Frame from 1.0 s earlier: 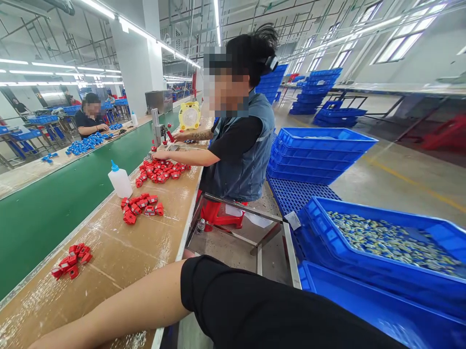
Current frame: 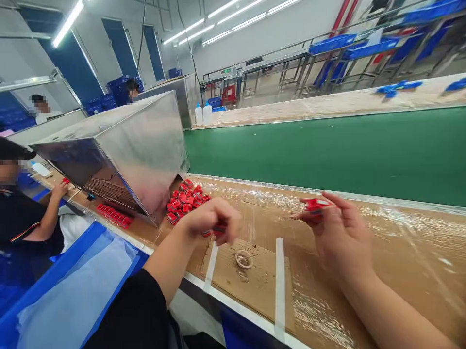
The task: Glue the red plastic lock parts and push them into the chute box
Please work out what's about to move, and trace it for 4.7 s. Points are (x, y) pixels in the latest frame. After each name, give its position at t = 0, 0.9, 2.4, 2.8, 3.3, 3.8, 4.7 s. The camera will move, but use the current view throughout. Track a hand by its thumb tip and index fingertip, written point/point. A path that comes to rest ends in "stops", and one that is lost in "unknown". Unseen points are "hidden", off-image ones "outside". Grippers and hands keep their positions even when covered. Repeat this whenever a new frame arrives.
red plastic lock body: (217, 231) (238, 204) (265, 216) (262, 222) stops
thin wooden glue stick: hidden hidden hidden hidden (262, 254) (281, 221) (280, 220)
left hand: (238, 208)/(228, 230) (248, 195)/(252, 193) (279, 229)/(277, 207) (276, 235)/(272, 219) (276, 234)/(274, 217) (277, 237)/(270, 221) (276, 236)/(270, 219)
right hand: (328, 205)/(325, 194) outside/(437, 206) (403, 204)/(390, 224) (256, 258)/(280, 269) (265, 251)/(289, 266) (286, 219)/(298, 236) (291, 219)/(307, 235)

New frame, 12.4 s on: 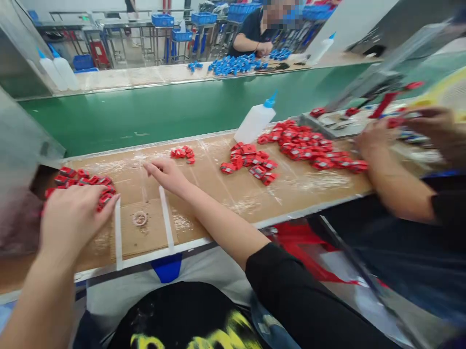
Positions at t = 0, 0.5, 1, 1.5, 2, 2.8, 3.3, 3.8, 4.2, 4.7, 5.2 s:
red plastic lock body: hidden (125, 180) (140, 172) (141, 180) (145, 179) (148, 177) (142, 173) (140, 173) (142, 174) (147, 176) (149, 177)
small red plastic insert: hidden hidden hidden hidden hidden hidden hidden hidden hidden (160, 164) (152, 173)
right hand: (146, 164)/(155, 177) (139, 215)/(154, 207) (141, 212)/(152, 215) (143, 203)/(160, 205) (156, 165)/(168, 173) (157, 167)/(168, 175) (140, 207)/(155, 206) (172, 152)/(172, 153) (172, 158)/(171, 156) (156, 167)/(152, 164) (154, 175)/(149, 170)

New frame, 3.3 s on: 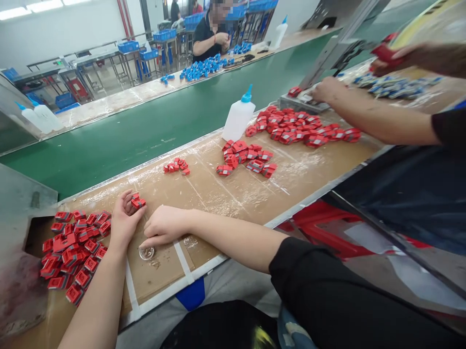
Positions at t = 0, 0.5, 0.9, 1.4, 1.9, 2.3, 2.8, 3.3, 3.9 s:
red plastic lock body: (137, 203) (136, 202) (139, 203) (144, 204) (146, 205) (151, 200) (151, 195) (154, 200) (151, 207)
small red plastic insert: hidden hidden hidden (153, 188) (147, 200) hidden hidden hidden hidden
left hand: (147, 206)/(133, 191) (145, 206)/(136, 192) (148, 207)/(141, 194) (152, 210)/(146, 194) (156, 210)/(151, 194) (153, 205)/(145, 192) unknown
right hand: (143, 243)/(158, 236) (164, 171)/(164, 171) (165, 177)/(164, 176) (150, 193)/(146, 190) (150, 202)/(144, 198) (151, 200)/(145, 201) (149, 201)/(138, 192) (144, 217)/(140, 199) (150, 219)/(139, 206)

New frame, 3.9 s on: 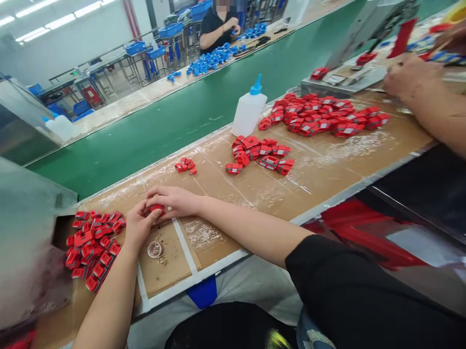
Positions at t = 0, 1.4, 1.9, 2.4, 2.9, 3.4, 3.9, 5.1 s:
red plastic lock body: (156, 208) (222, 173) stops
thin wooden glue stick: hidden hidden (157, 243) (156, 207) (155, 207) (154, 207) (156, 206) hidden
left hand: (161, 208)/(159, 203) (155, 210)/(147, 198) (158, 215)/(151, 201) (162, 216)/(155, 204) (160, 216)/(154, 203) (161, 216)/(154, 204) (161, 216)/(154, 204) (152, 213)/(146, 201)
right hand: (156, 220)/(146, 208) (152, 249)/(165, 243) (157, 235)/(170, 234) (158, 202)/(169, 208) (159, 201)/(171, 206) (157, 202)/(171, 207) (159, 201)/(172, 205) (166, 190)/(166, 188)

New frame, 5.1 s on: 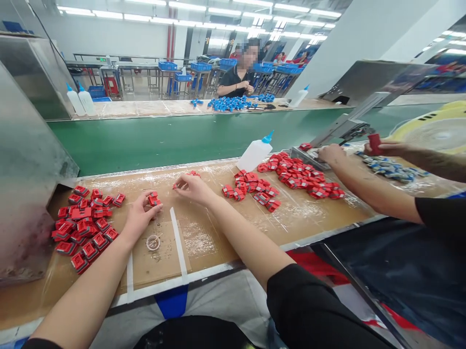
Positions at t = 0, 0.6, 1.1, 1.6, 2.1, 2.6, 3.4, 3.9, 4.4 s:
red plastic lock body: (154, 200) (156, 206) (156, 198) (161, 200) (156, 206) hidden hidden hidden (224, 188)
handful of red lock bodies: hidden hidden hidden hidden hidden hidden (108, 242) (102, 227) (142, 200)
small red plastic insert: (182, 186) (156, 204) hidden hidden hidden hidden hidden hidden hidden
left hand: (163, 204)/(156, 193) (165, 212)/(163, 198) (165, 201)/(158, 193) (169, 207)/(166, 195) (167, 207)/(165, 201) (145, 228)/(139, 211) (115, 253)/(101, 244) (79, 211)/(109, 210) (151, 203)/(145, 192)
right hand: (176, 190)/(175, 188) (161, 206)/(154, 204) (163, 197)/(159, 182) (163, 198)/(155, 192) (161, 214)/(152, 201) unknown

